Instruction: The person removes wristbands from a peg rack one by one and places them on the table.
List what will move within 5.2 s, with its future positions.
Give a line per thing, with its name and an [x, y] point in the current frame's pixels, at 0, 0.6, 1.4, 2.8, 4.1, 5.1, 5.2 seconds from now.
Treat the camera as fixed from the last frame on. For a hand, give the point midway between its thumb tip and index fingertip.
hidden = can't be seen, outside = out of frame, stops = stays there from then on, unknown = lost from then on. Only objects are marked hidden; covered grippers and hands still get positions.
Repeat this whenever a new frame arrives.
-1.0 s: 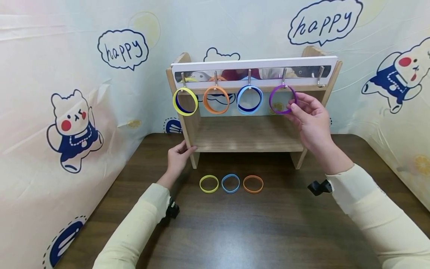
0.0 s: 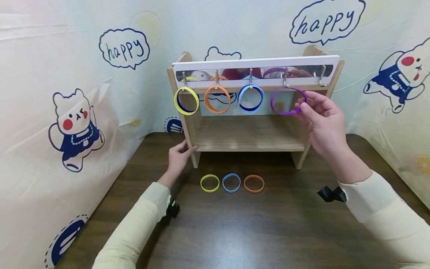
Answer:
purple wristband: [289, 101] [284, 127] [277, 154] [278, 181] [279, 185] stops
right hand: [296, 97] [291, 124] [281, 150] [282, 177] [281, 180] [280, 155] [279, 149]

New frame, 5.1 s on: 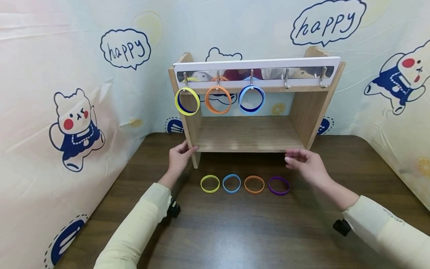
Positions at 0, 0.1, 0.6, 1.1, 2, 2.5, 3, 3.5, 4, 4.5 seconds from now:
light blue wristband: [252, 101] [252, 101] [252, 101] [252, 101] [250, 101] [251, 101] [253, 100] [256, 98] [257, 96] [264, 106]
right hand: [280, 156] [279, 150] [275, 126] [264, 112] [255, 103] [253, 104] [257, 100] [261, 95] [263, 91] [271, 100]

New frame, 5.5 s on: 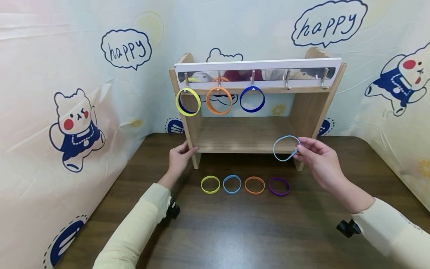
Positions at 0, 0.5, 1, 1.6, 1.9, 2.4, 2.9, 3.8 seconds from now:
light blue wristband: [287, 148] [298, 166] [306, 176] [305, 185] [306, 186] [306, 187] [306, 187] [307, 190]
right hand: [292, 143] [301, 162] [311, 172] [306, 182] [307, 184] [308, 186] [308, 186] [307, 170]

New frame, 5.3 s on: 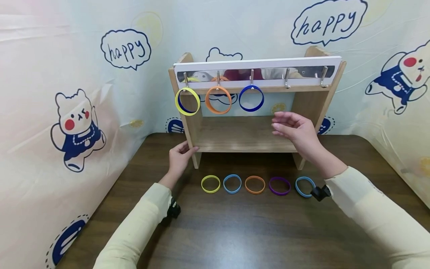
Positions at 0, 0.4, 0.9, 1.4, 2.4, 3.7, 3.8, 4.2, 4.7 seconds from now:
dark blue wristband: [251, 99] [251, 99] [251, 99] [253, 99] [255, 92] [239, 142] [236, 147] [228, 167] [218, 189]
right hand: [268, 120] [263, 107] [256, 101] [256, 101] [260, 92] [244, 140] [241, 144] [231, 163] [221, 184]

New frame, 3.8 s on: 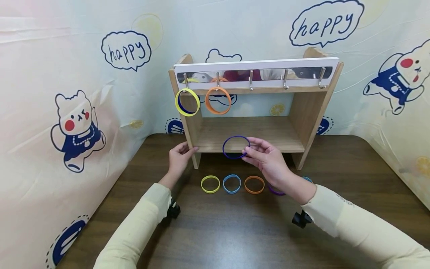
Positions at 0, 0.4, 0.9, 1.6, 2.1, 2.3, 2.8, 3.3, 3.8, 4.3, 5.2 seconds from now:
dark blue wristband: [236, 147] [227, 167] [218, 188] [210, 202] [207, 206] stops
right hand: [240, 144] [230, 163] [221, 184] [211, 196] [208, 200] [208, 200] [209, 203] [211, 203] [213, 188] [216, 153] [222, 113]

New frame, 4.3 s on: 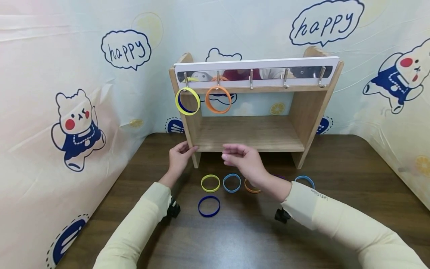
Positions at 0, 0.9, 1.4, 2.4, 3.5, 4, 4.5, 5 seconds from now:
orange wristband: [218, 100] [218, 100] [218, 100] [220, 100] [223, 98] [228, 120] [230, 146] [231, 170]
right hand: [216, 152] [222, 113] [221, 108] [223, 102] [228, 98] [233, 117] [234, 141] [233, 163]

